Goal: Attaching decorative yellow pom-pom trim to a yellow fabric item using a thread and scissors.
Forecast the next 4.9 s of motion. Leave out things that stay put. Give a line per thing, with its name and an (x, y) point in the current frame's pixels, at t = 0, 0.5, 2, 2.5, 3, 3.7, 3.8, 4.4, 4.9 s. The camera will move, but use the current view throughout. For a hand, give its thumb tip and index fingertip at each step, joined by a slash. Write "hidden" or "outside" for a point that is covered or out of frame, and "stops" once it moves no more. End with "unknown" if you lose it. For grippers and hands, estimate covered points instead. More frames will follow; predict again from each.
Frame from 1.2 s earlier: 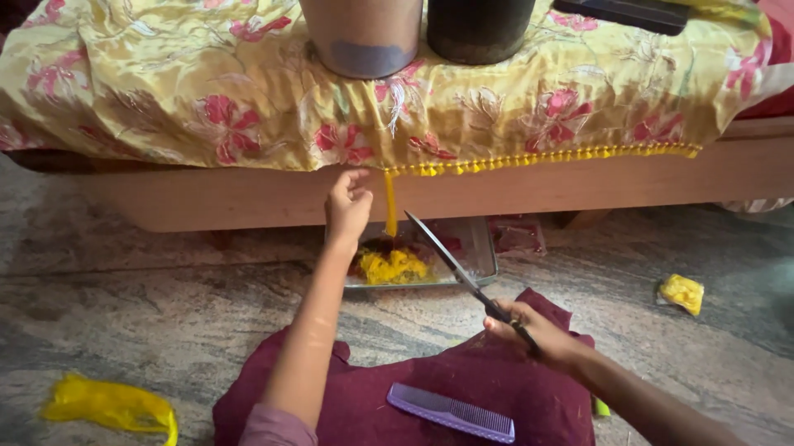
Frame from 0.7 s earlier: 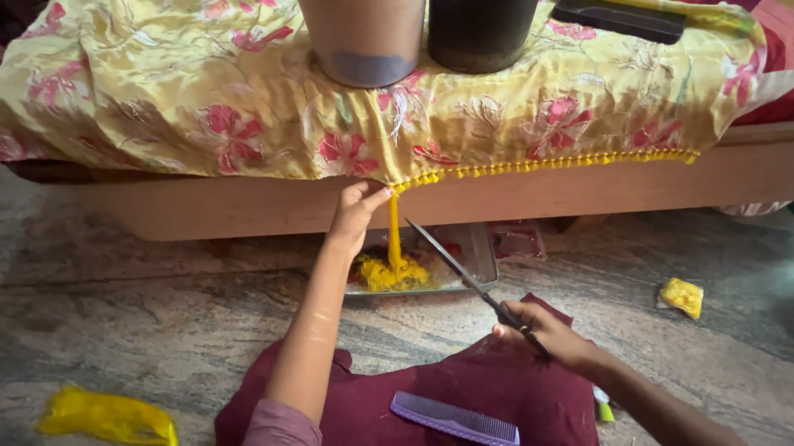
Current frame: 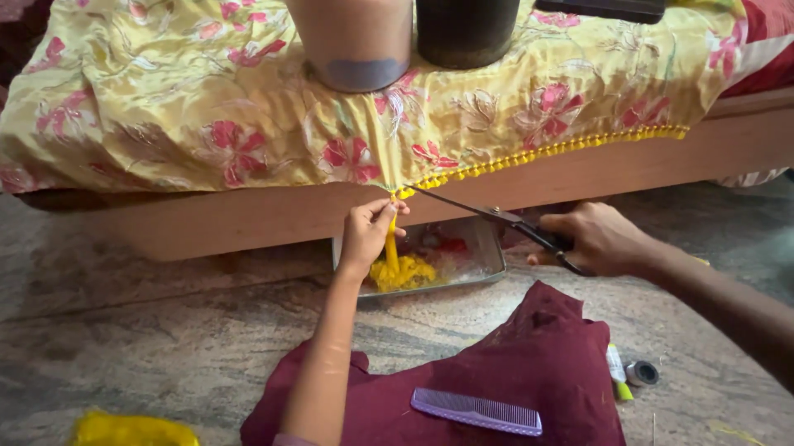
black-handled scissors: (509, 219) (493, 210) (489, 214) (546, 393) hidden hidden hidden hidden hidden
yellow thread bundle strand: (391, 240) (387, 241) (390, 251) (394, 246) (406, 245) (525, 372) (525, 370) (486, 340) (486, 340)
left hand: (393, 203)/(404, 206) (389, 205)/(402, 206) (391, 206)/(402, 207) (385, 206)/(398, 205) (387, 222)/(401, 221) (365, 255)/(361, 258) (363, 252)/(359, 254) (387, 183)/(389, 179) (390, 180)/(393, 182)
right hand: (533, 263)/(548, 242) (522, 251)/(547, 225) (531, 238)/(528, 226) (557, 404)/(552, 399) (431, 340)/(438, 288) (594, 419)/(592, 393) (587, 391)/(585, 360) (423, 213)/(415, 199) (412, 177)/(412, 169)

